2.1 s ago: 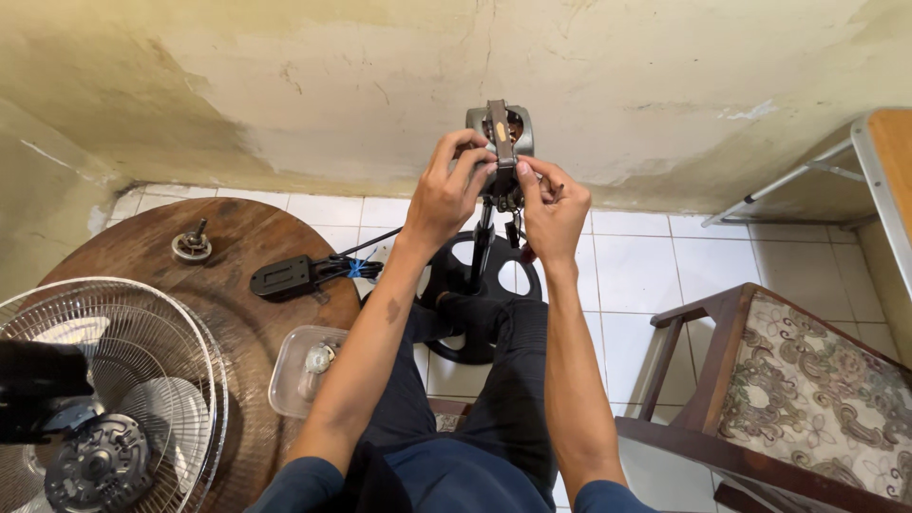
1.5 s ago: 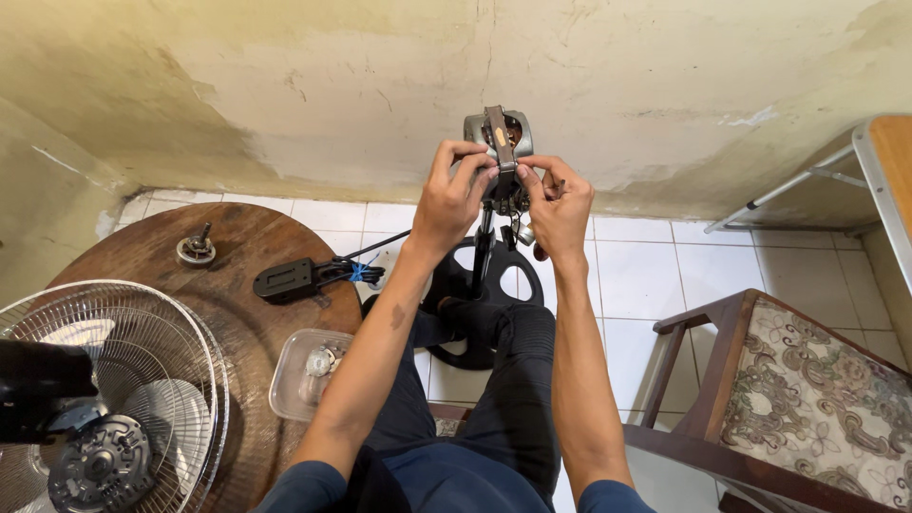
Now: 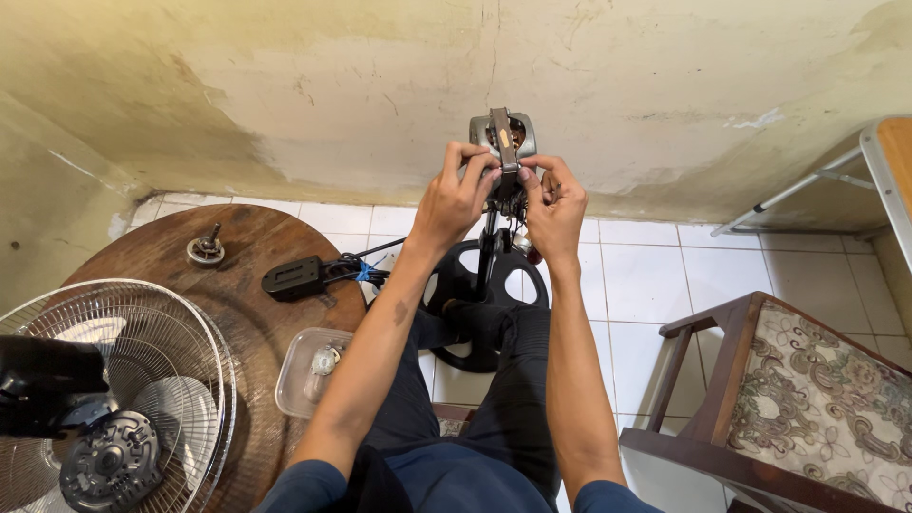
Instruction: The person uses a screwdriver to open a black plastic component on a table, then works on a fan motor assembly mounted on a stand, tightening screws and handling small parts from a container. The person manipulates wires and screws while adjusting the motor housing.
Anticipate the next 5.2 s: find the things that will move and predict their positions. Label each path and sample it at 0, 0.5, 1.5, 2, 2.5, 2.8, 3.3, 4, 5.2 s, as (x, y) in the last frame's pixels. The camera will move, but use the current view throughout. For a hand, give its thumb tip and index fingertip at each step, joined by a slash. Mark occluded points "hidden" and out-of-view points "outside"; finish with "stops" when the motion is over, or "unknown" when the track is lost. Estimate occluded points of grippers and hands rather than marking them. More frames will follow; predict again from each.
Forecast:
long silver screw: hidden hidden hidden hidden hidden hidden (487, 171) (504, 171) (467, 197)
left hand: (497, 172)/(493, 163) (496, 172)/(495, 164) (496, 174)/(492, 165) (498, 176)/(493, 165) (496, 179)/(492, 168) (496, 174)/(490, 163) (485, 176)/(478, 168) (484, 174)/(481, 167) (454, 198)/(452, 188)
right hand: (522, 169)/(522, 164) (522, 168)/(522, 166) (520, 170)/(520, 166) (522, 170)/(522, 166) (522, 170)/(522, 167) (522, 169)/(522, 167) (532, 168)/(534, 164) (525, 171)/(524, 168) (483, 195)/(485, 197)

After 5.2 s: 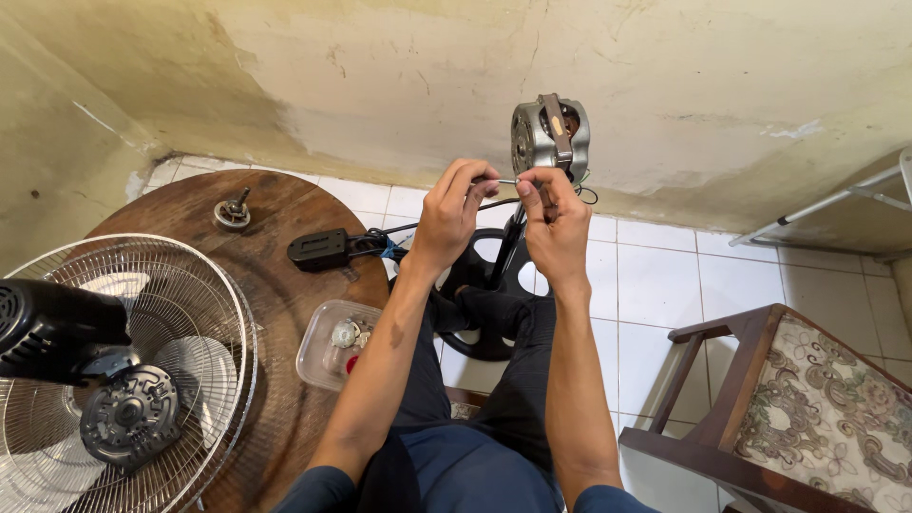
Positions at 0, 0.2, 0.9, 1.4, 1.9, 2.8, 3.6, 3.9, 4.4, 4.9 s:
red-handled screwdriver: hidden hidden hidden hidden hidden (540, 301) (429, 237) (441, 239) (457, 223) (453, 217)
long silver screw: (507, 181) (502, 188) (381, 219) (327, 288) (328, 297) (321, 279) stops
left hand: (491, 182)/(491, 172) (487, 186)/(486, 177) (371, 221)/(369, 216) (315, 292)/(317, 288) (311, 296)/(314, 291) (543, 227)/(537, 220) (471, 130)/(482, 117) (509, 137)/(511, 133) (518, 142)/(520, 142) (518, 140)/(519, 139)
right hand: (521, 182)/(521, 184) (522, 179)/(517, 181) (399, 231)/(399, 206) (327, 285)/(327, 279) (342, 279)/(345, 276) (523, 229)/(526, 184) (519, 148)/(577, 92) (541, 172)/(569, 91) (523, 169)/(536, 108) (521, 168)/(540, 102)

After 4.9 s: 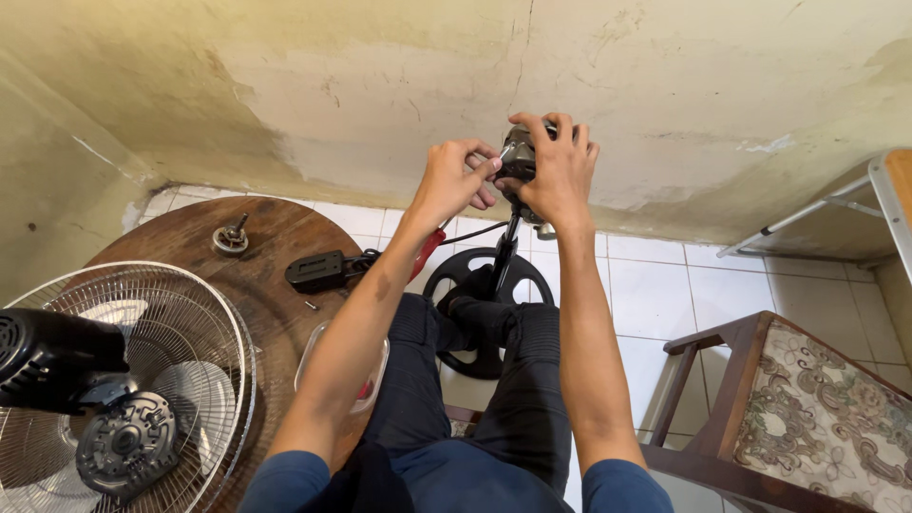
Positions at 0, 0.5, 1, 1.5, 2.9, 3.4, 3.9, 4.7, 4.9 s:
red-handled screwdriver: (436, 239) (454, 242) (453, 243) (457, 239) (440, 214) (432, 206) (424, 166) (418, 144) (423, 139)
left hand: (496, 163)/(497, 161) (503, 160)/(495, 144) (501, 158)/(485, 140) (506, 154)/(482, 133) (444, 213)/(438, 221) (445, 207)/(422, 198) (439, 179)/(420, 164) (443, 146)/(423, 143) (442, 142)/(422, 141)
right hand: (501, 189)/(515, 126) (499, 183)/(516, 132) (506, 185)/(523, 126) (504, 178)/(504, 150) (504, 168)/(522, 121) (506, 173)/(520, 125) (502, 164)/(538, 116) (544, 123)/(543, 127) (543, 123)/(542, 129)

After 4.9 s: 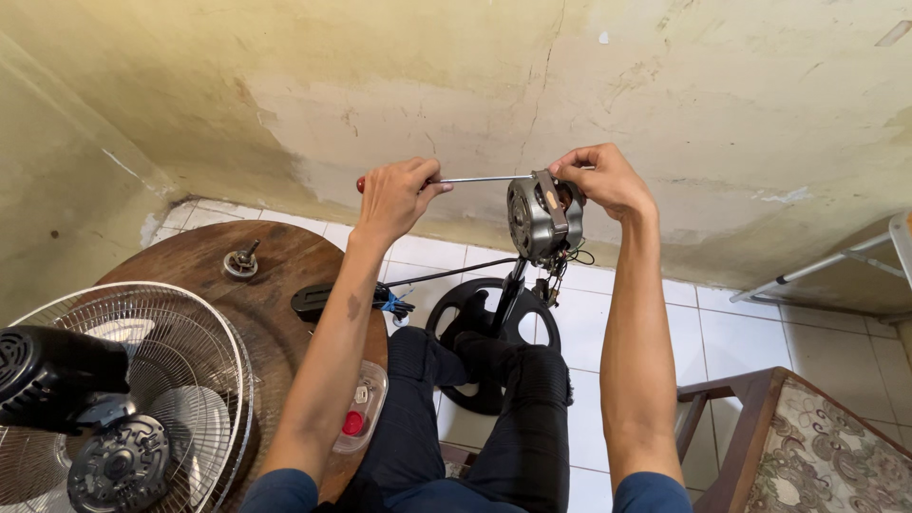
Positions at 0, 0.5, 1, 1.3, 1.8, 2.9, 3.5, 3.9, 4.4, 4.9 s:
left hand: (452, 185)/(432, 183) (455, 174)/(454, 171) (470, 175)/(460, 173) (473, 178)/(465, 176) (486, 180)/(477, 177) (494, 183)/(491, 168) (495, 175)/(502, 171) (486, 179)/(516, 170) (491, 183)/(519, 169) (512, 174)/(521, 168)
right hand: (554, 169)/(554, 174) (556, 164)/(553, 169) (554, 164)/(551, 169) (552, 166)/(549, 171) (552, 166)/(549, 170) (550, 166)/(551, 175) (553, 161)/(553, 166) (560, 154)/(559, 158) stops

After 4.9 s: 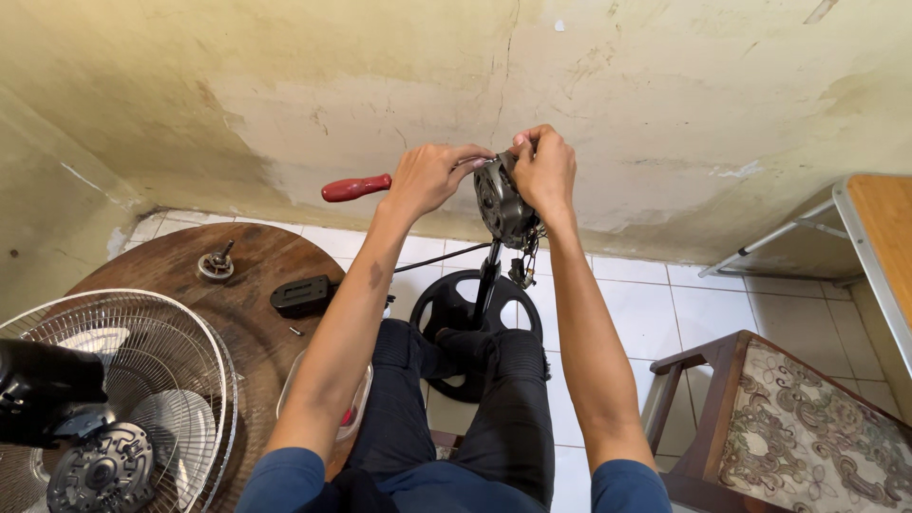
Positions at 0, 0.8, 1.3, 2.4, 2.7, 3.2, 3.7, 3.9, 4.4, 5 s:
red-handled screwdriver: (396, 180) (397, 173) (352, 209) (271, 313) (274, 314) (279, 314) (284, 312) stops
grey metal fan motor: (509, 197) (510, 198) (509, 194) (547, 194) stops
long silver screw: (499, 155) (500, 157) (456, 170) (387, 263) (389, 268) (394, 273) (399, 269) stops
left hand: (480, 162)/(488, 156) (496, 159)/(489, 153) (445, 175)/(442, 166) (373, 270)/(370, 264) (375, 274)/(374, 267) (383, 278)/(380, 273) (386, 275)/(383, 270) stops
right hand: (520, 137)/(522, 141) (517, 144)/(520, 148) (499, 150)/(500, 152) (404, 256)/(397, 251) (404, 262)/(398, 255) (406, 268)/(402, 261) (411, 268)/(406, 259) (412, 269)/(408, 259) (416, 268)/(408, 261) (415, 263)/(415, 261)

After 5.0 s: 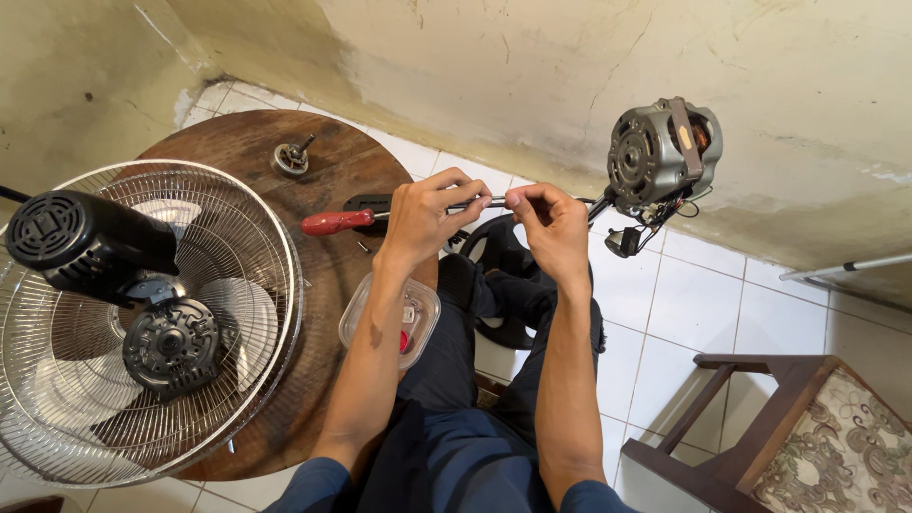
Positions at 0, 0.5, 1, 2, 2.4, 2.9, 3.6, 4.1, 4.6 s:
red-handled screwdriver: (378, 217) (379, 220) (379, 220) (339, 235) (319, 254) (269, 333) (285, 402) (291, 402) (297, 402)
long silver screw: (499, 201) (498, 202) (498, 202) (450, 194) (425, 209) (390, 265) (348, 251) hidden hidden
left hand: (486, 201)/(486, 195) (486, 202)/(485, 196) (487, 203)/(486, 197) (439, 198)/(437, 191) (414, 214)/(413, 203) (346, 221)/(351, 213) (327, 261)/(338, 268) (329, 265)/(342, 279) (361, 258)/(372, 271)
right hand: (511, 198)/(510, 196) (510, 206)/(507, 193) (509, 203)/(509, 197) (463, 205)/(464, 189) (430, 212)/(430, 206) (397, 272)/(397, 260) (352, 254)/(354, 248) (363, 245)/(363, 239) (393, 288)/(399, 282)

